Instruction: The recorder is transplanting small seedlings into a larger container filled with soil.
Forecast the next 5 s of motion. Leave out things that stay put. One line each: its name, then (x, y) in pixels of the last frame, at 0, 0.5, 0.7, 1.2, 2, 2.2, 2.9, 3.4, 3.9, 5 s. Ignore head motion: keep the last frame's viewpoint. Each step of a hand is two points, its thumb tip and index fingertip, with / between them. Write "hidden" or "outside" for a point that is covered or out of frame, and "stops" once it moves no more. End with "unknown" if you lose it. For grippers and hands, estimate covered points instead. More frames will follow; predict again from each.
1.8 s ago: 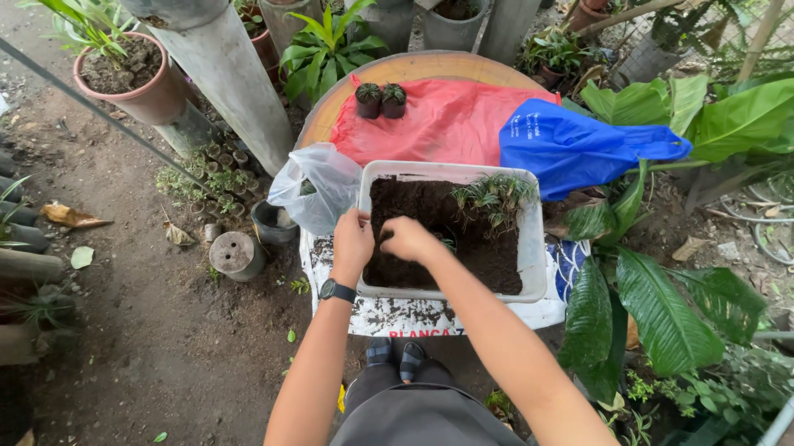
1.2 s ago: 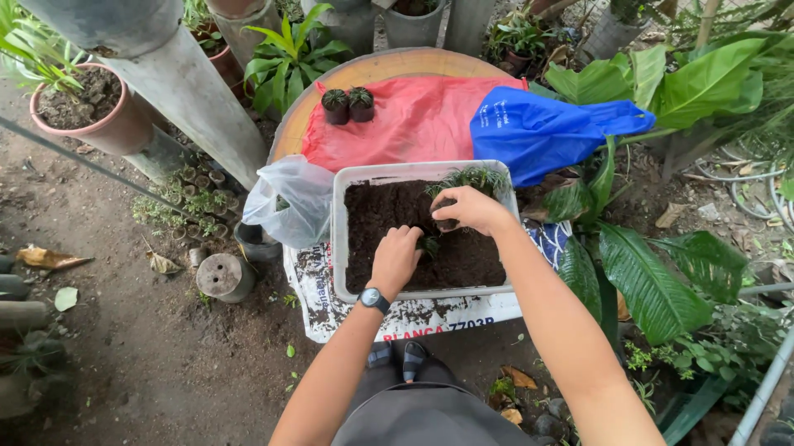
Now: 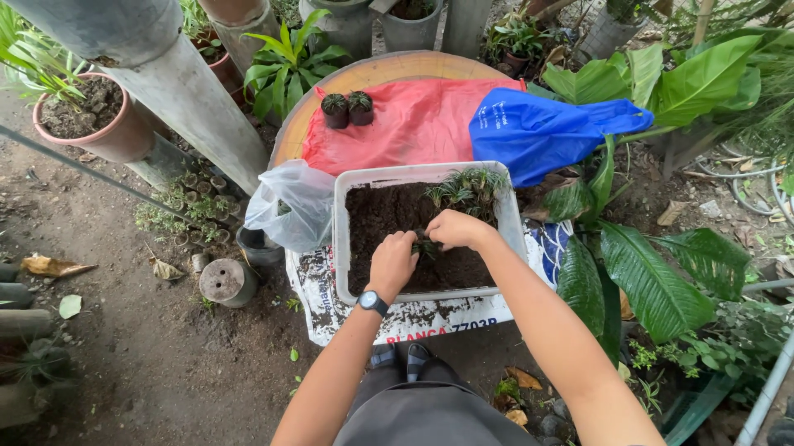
left hand: (416, 255)/(413, 241) (413, 257)/(409, 239) (413, 258)/(408, 237) (391, 247)/(388, 249) (391, 243)/(388, 248) (400, 244)/(391, 255) (420, 252)/(416, 232) (412, 242)/(412, 232) (415, 239)/(409, 228) (396, 255)/(388, 264)
right hand: (434, 235)/(426, 236) (439, 242)/(422, 238) (433, 233)/(418, 229) (440, 226)/(436, 225) (438, 233)/(447, 236) (433, 239)/(443, 242) (447, 267)/(445, 265) (393, 286)/(396, 289) (446, 288)/(441, 283) (419, 271)/(427, 260)

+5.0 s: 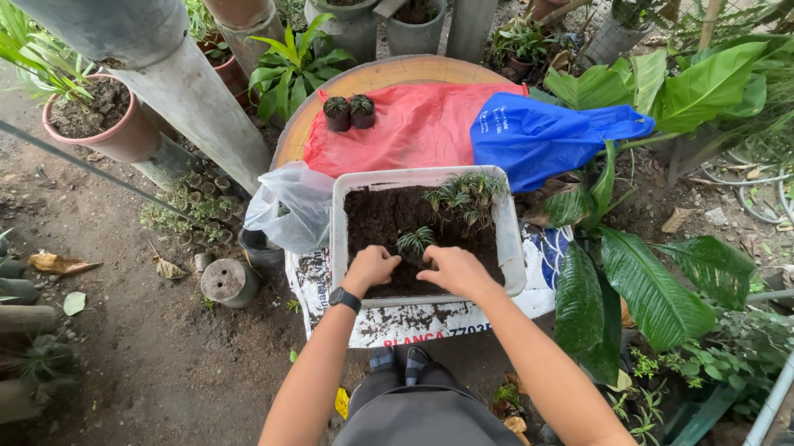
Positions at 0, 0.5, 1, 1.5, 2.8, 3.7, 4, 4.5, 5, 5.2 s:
left hand: (398, 257)/(389, 267) (398, 253)/(395, 263) (398, 243)/(393, 249) (404, 249)/(395, 257) (422, 249)/(408, 239) (413, 256)/(407, 247) stops
right hand: (420, 274)/(428, 263) (445, 258)/(451, 256) (434, 238)/(445, 249) (432, 247)/(441, 248) (439, 234)/(442, 227) (427, 219)/(438, 222) (435, 290)/(440, 275) (449, 272)/(445, 265) (425, 233)/(405, 228) (422, 233)/(411, 230)

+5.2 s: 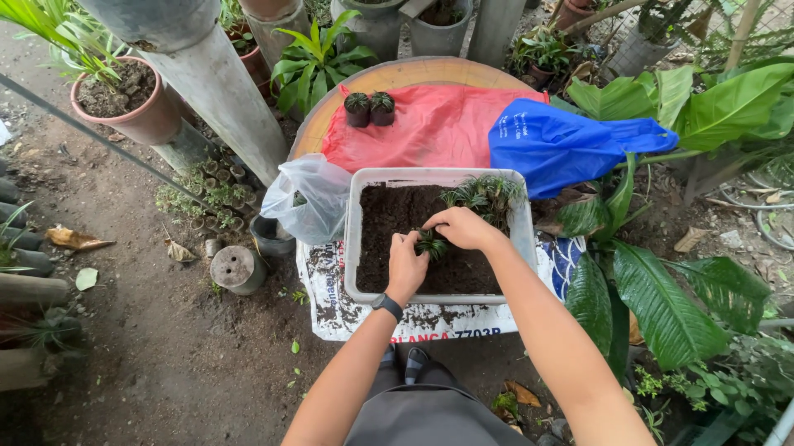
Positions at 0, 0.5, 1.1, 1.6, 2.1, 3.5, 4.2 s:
left hand: (426, 251)/(421, 240) (437, 251)/(426, 229) (437, 242)/(427, 233) (440, 233)/(429, 230) (403, 240)/(403, 231) (416, 243)/(428, 234) (398, 236)/(399, 233)
right hand: (438, 230)/(427, 226) (438, 286)/(442, 279) (450, 292)/(447, 288) (454, 253)/(445, 247) (403, 282)/(394, 277) (438, 215)/(424, 218) (441, 218)/(426, 215)

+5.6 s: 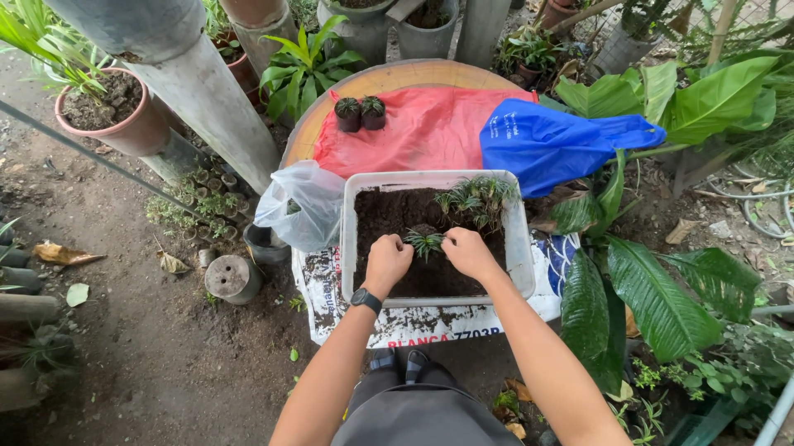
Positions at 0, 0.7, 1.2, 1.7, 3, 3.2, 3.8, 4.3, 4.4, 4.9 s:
left hand: (406, 245)/(400, 252) (411, 252)/(416, 231) (412, 251)/(412, 240) (441, 245)/(428, 229) (429, 271)/(404, 219) (430, 267)/(419, 223) (421, 251)/(429, 240) (417, 254)/(427, 243) (419, 253)/(426, 244) (406, 231)/(405, 219)
right hand: (445, 239)/(445, 241) (401, 285)/(397, 285) (452, 292)/(446, 288) (456, 283)/(450, 279) (443, 292)/(450, 271) (448, 296)/(446, 282) (445, 227)/(440, 221) (414, 230)/(403, 230) (425, 229)/(414, 228) (449, 248)/(442, 232)

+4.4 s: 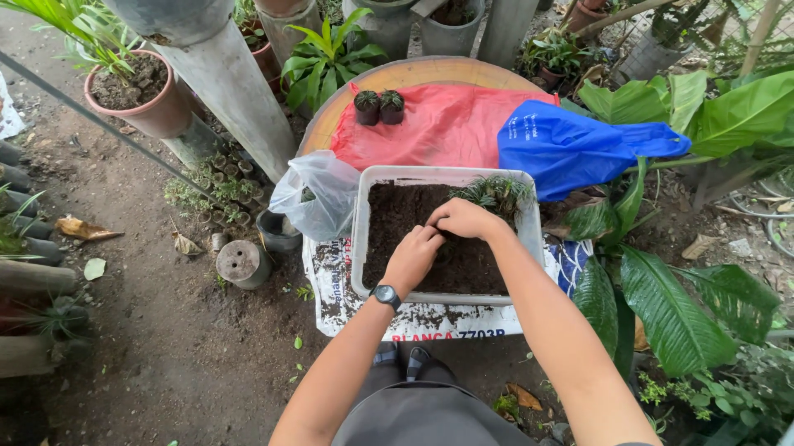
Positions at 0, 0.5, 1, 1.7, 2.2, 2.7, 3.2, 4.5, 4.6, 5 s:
left hand: (434, 250)/(442, 241) (423, 227)/(422, 216) (417, 241)/(411, 243) (423, 239)/(416, 243) (430, 255)/(426, 236) (428, 251)/(427, 239) (428, 253)/(427, 242) (423, 241)/(432, 227) (419, 241)/(430, 218) (424, 237)/(426, 232)
right hand: (441, 226)/(429, 225) (463, 247)/(458, 230) (475, 244)/(480, 245) (467, 240)/(473, 244) (455, 255)/(459, 240) (451, 250)/(454, 239) (451, 254)/(452, 241) (455, 255)/(456, 245) (454, 250)/(457, 238) (459, 243)/(464, 246)

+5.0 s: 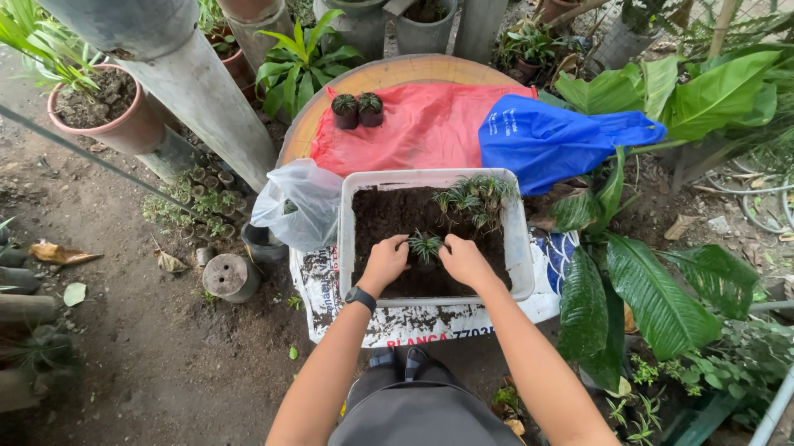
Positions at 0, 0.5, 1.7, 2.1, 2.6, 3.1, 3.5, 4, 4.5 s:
left hand: (406, 242)/(408, 237) (392, 243)/(394, 249) (406, 247)/(403, 254) (422, 260)/(411, 252) (413, 262)/(408, 242) (409, 259)/(407, 248) (409, 260)/(407, 246) (414, 261)/(417, 236) (410, 260)/(409, 250)
right hand: (441, 246)/(447, 248) (451, 239)/(461, 253) (440, 243)/(449, 250) (432, 261)/(437, 252) (435, 254)/(434, 239) (433, 254)/(430, 242) (434, 254)/(432, 242) (439, 252)/(431, 231) (437, 261)/(442, 251)

